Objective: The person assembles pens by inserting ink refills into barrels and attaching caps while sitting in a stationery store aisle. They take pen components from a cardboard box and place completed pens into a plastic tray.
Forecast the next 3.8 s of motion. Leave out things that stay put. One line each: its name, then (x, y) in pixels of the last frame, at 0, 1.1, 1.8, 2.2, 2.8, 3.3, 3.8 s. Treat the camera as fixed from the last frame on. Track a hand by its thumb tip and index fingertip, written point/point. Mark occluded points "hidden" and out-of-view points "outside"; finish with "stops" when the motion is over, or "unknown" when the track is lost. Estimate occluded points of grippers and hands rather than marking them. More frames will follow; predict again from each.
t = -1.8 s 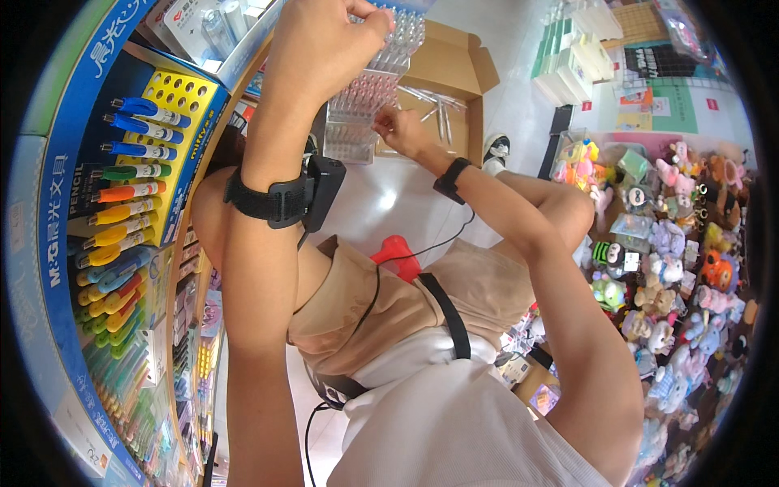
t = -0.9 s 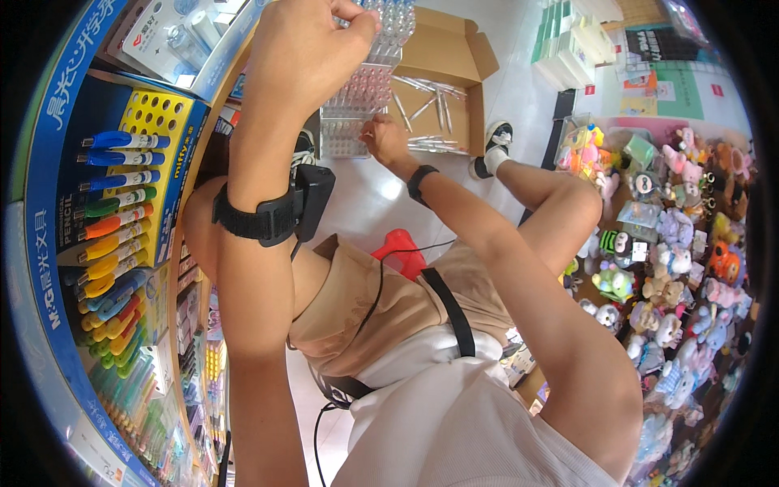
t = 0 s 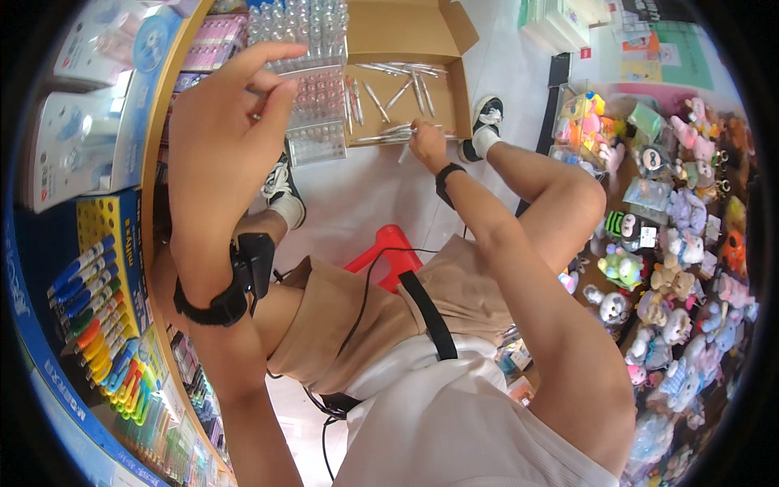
clear red pen with pink grip: (358, 102) (358, 102) (353, 96) (403, 61) (513, 172) (585, 180) (595, 207)
left hand: (288, 89)/(298, 56) (291, 107)/(300, 76) (309, 116)/(321, 84) (348, 125)/(357, 85) (400, 145)/(394, 65) (407, 129)/(377, 47) (405, 123)/(382, 48)
right hand: (411, 134)/(410, 127) (348, 121)/(353, 121) (349, 117)/(358, 121) (390, 98)/(394, 99) (391, 202)/(391, 199) (400, 193)/(394, 196) (409, 186)/(393, 191)

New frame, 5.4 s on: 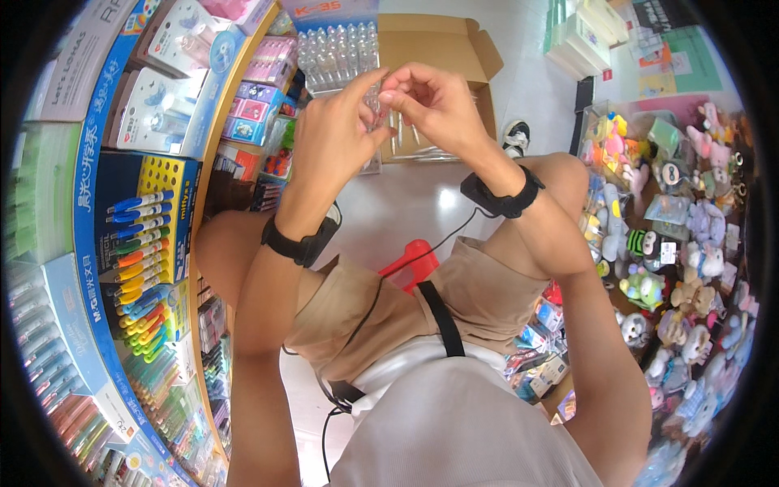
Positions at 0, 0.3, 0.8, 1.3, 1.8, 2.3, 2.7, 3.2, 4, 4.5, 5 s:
clear red pen with pink grip: (379, 107) (355, 127) (352, 120) (356, 117) hidden hidden hidden hidden hidden hidden hidden
clear pen with white grip: hidden hidden hidden hidden hidden hidden hidden hidden (458, 145) (439, 120) (418, 147)
left hand: (389, 135)/(387, 75) (320, 89)/(306, 50) (289, 72)/(282, 44) (296, 76)/(292, 46) (317, 86)/(320, 62) (432, 460)/(468, 462) (444, 428)/(479, 434) (436, 269)/(487, 282) (363, 78)/(388, 78) (400, 124)/(406, 113) (413, 158)/(412, 140)
right hand: (385, 93)/(385, 92) (360, 106)/(362, 102) (360, 112)/(362, 108) (360, 124)/(363, 119) (387, 89)/(388, 81) (482, 161)/(484, 158) (468, 158)/(466, 155) (455, 159)/(456, 153) (471, 139)/(470, 136) (457, 115)/(449, 95) (421, 133)/(423, 106)

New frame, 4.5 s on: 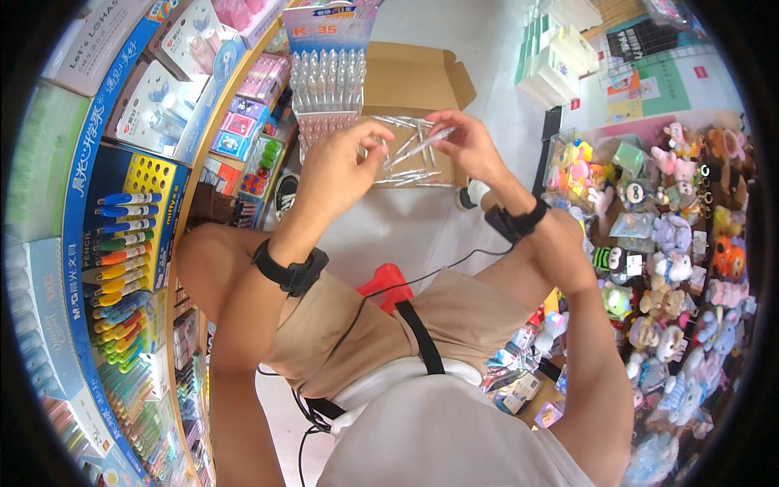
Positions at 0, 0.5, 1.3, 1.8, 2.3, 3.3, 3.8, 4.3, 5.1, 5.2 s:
clear pen with white grip: (420, 146) (401, 170) (396, 116) (430, 131) (427, 144) (426, 146) (424, 158) (403, 145) (347, 171) (346, 173)
left hand: (388, 147)/(393, 136) (396, 180)/(395, 163) (364, 119)/(365, 115) (407, 165)/(411, 156) (422, 180)/(434, 168) (418, 191)/(424, 173) (421, 184)/(428, 174) (328, 90)/(335, 82) (272, 63)/(284, 50) (274, 63)/(286, 50)
right hand: (437, 141)/(431, 122) (406, 156)/(409, 131) (431, 115)/(431, 104) (453, 97)/(447, 100) (447, 98)/(425, 90) (444, 104)/(432, 100) (438, 104)/(434, 103) (421, 124)/(423, 113) (345, 172)/(349, 164) (343, 174)/(347, 167)

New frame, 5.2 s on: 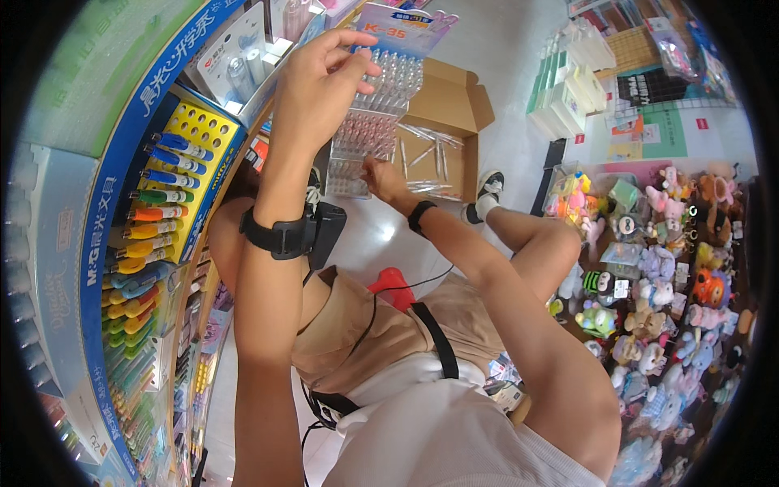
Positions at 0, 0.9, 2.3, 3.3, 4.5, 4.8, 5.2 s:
clear red pen with pink grip: hidden hidden (433, 194) (469, 155) (459, 172) (466, 176) (455, 175)
left hand: (367, 51)/(375, 43) (376, 68)/(380, 60) (400, 111)/(405, 100) (454, 184)/(456, 153) (459, 187)/(459, 121) (464, 189)/(466, 118) (456, 189)/(468, 130)
right hand: (363, 174)/(368, 168) (395, 197)/(395, 188) (450, 195)/(450, 193) (481, 147)/(479, 126) (468, 153)/(448, 134) (472, 156)/(453, 137) (451, 167)/(447, 153)

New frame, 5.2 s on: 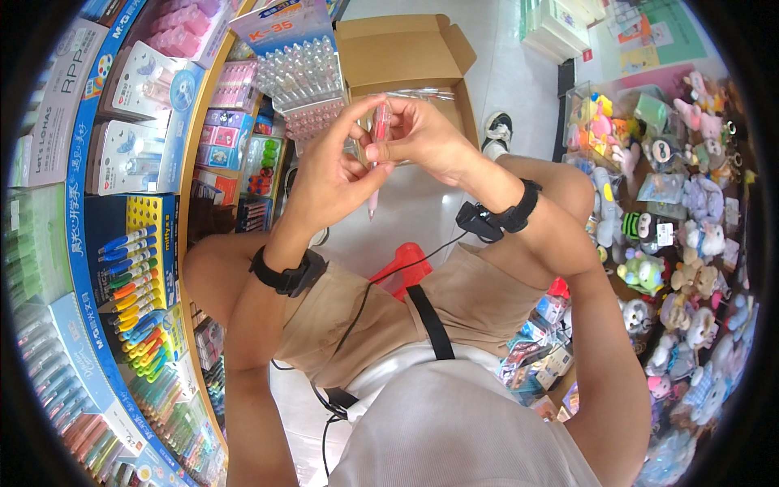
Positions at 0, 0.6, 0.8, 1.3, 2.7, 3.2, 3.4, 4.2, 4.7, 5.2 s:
clear red pen with pink grip: (379, 155) (360, 150) (359, 150) (352, 151) (337, 128) (340, 125) hidden hidden hidden hidden
left hand: (388, 169)/(377, 96) (361, 154)/(355, 94) (362, 155)/(356, 94) (355, 153)/(346, 90) (268, 117)/(284, 89) (280, 119)/(292, 90) (278, 121)/(289, 93) (303, 127)/(314, 104) (319, 140)/(329, 118) (318, 145)/(326, 122)
right hand: (366, 149)/(365, 131) (369, 102)/(360, 103) (360, 107)/(355, 100) (347, 108)/(344, 107) (343, 131)/(340, 121) (346, 137)/(342, 130) (351, 125)/(347, 116) (441, 145)/(438, 139) (423, 161)/(424, 152) (406, 140)/(408, 136)

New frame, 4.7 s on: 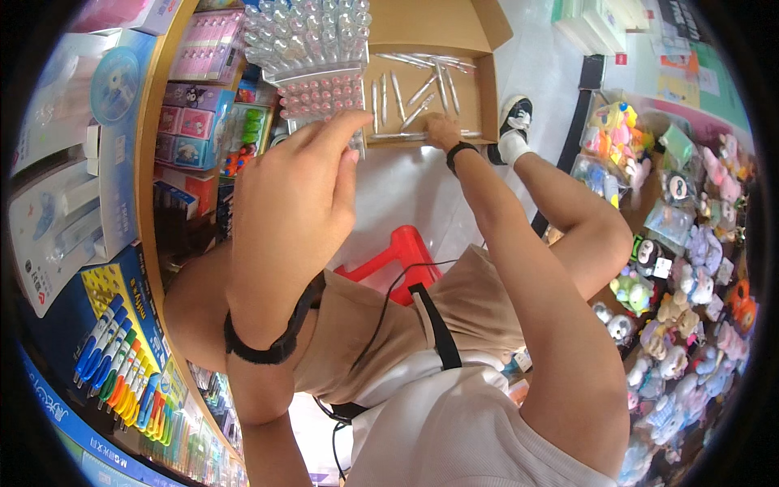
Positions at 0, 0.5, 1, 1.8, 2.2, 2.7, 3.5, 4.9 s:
clear pen with white grip: hidden (406, 111) (424, 170) (472, 141) (447, 167) (437, 181) (436, 183) (341, 136)
left hand: (345, 152)/(363, 119) (342, 160)/(357, 124) (410, 181)/(413, 148) (419, 202)/(433, 152) (445, 218)/(416, 84) (443, 216)/(428, 99) (445, 210)/(428, 102) (209, 101)/(184, 42)
right hand: (428, 134)/(429, 122) (415, 111)/(417, 106) (440, 180)/(438, 167) (506, 119)/(499, 96) (469, 127)/(432, 94) (451, 144)/(417, 117) (452, 137)/(415, 112) (350, 134)/(346, 122)

